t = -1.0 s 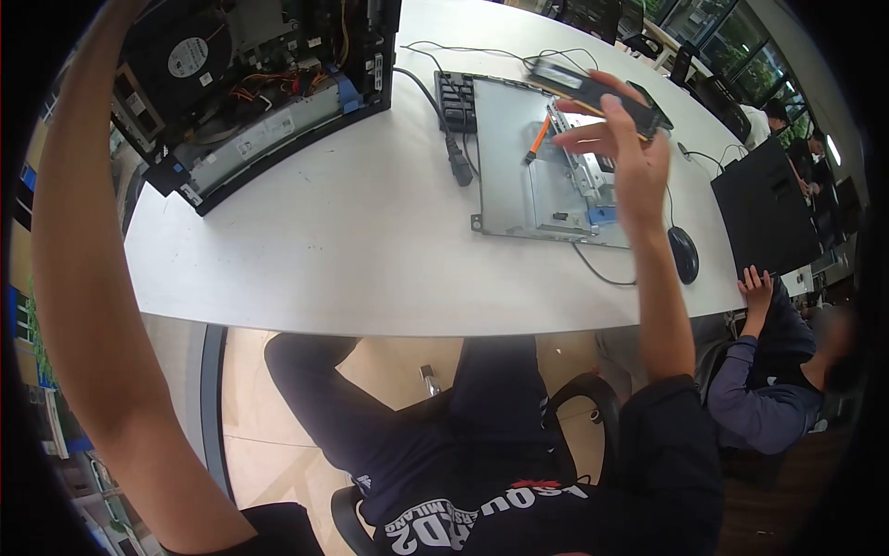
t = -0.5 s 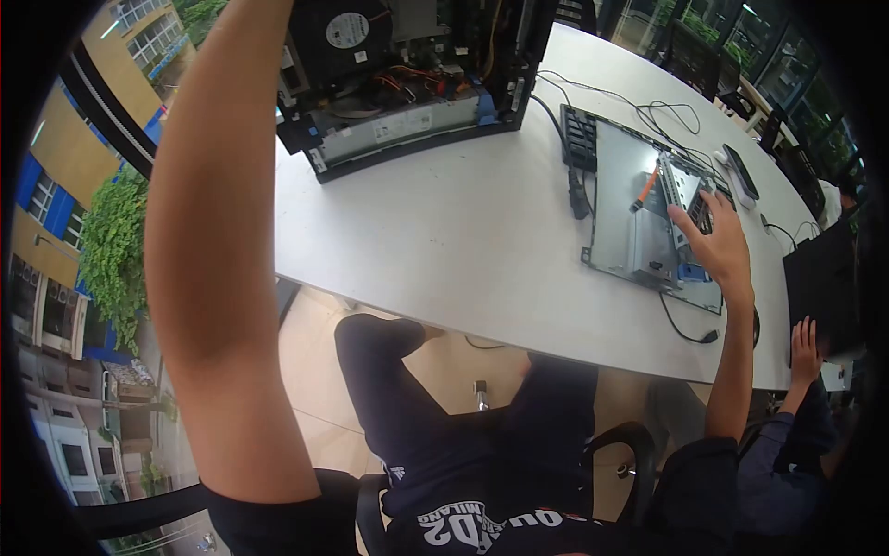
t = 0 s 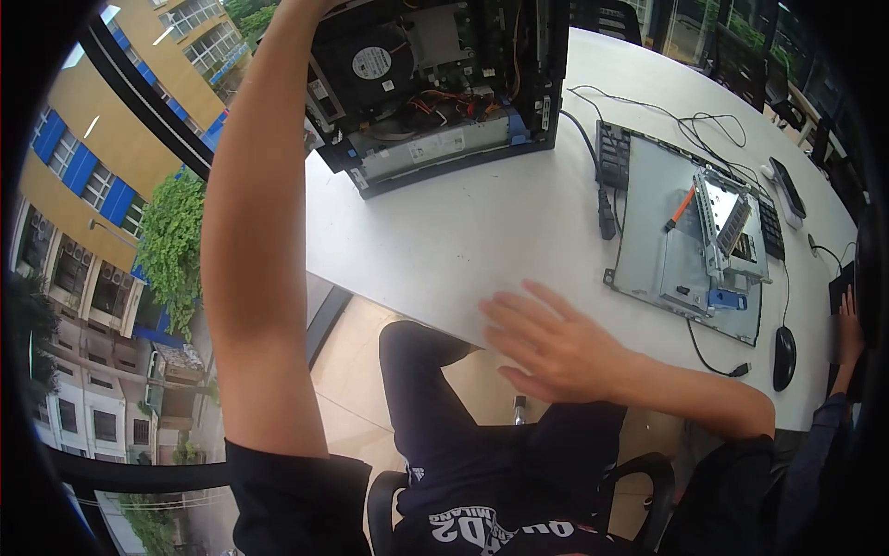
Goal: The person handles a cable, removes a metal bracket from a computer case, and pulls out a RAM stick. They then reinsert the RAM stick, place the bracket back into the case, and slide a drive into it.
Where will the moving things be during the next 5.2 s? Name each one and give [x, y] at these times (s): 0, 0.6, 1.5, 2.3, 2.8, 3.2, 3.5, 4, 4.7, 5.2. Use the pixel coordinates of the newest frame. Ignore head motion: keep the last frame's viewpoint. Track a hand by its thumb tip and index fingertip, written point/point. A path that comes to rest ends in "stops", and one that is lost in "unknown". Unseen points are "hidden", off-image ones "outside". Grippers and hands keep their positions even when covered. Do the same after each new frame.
left hand: outside outside [430, 75]/[413, 24] [425, 77]/[418, 32] [427, 69]/[423, 38] [423, 60]/[418, 35] [419, 57]/[418, 35] [417, 61]/[413, 35] [392, 73]/[388, 41] [404, 113]/[400, 50]

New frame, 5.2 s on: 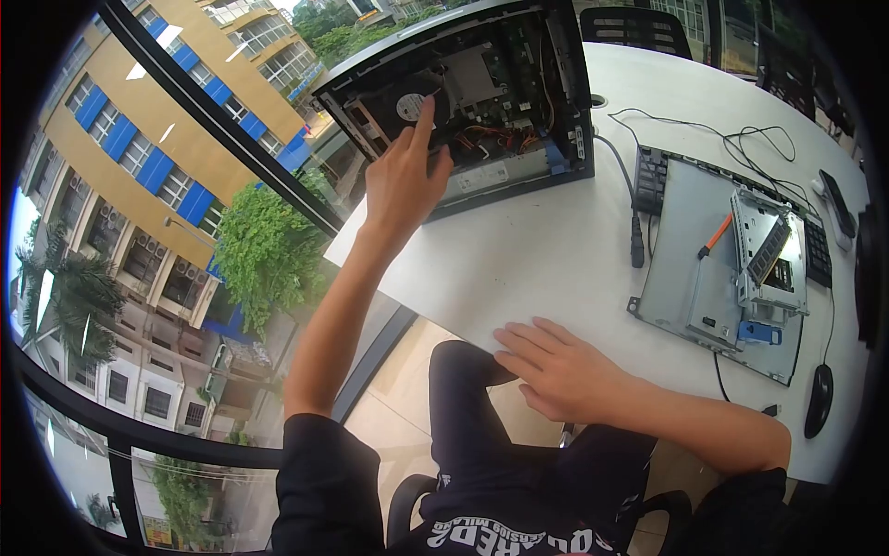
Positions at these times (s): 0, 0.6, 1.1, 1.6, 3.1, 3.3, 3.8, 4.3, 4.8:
left hand: [442, 152]/[431, 97] [456, 165]/[423, 97] [447, 174]/[403, 113] [450, 182]/[404, 125] [476, 161]/[473, 140] [538, 145]/[529, 122] [567, 76]/[552, 73] [566, 70]/[559, 44] [350, 46]/[350, 48]

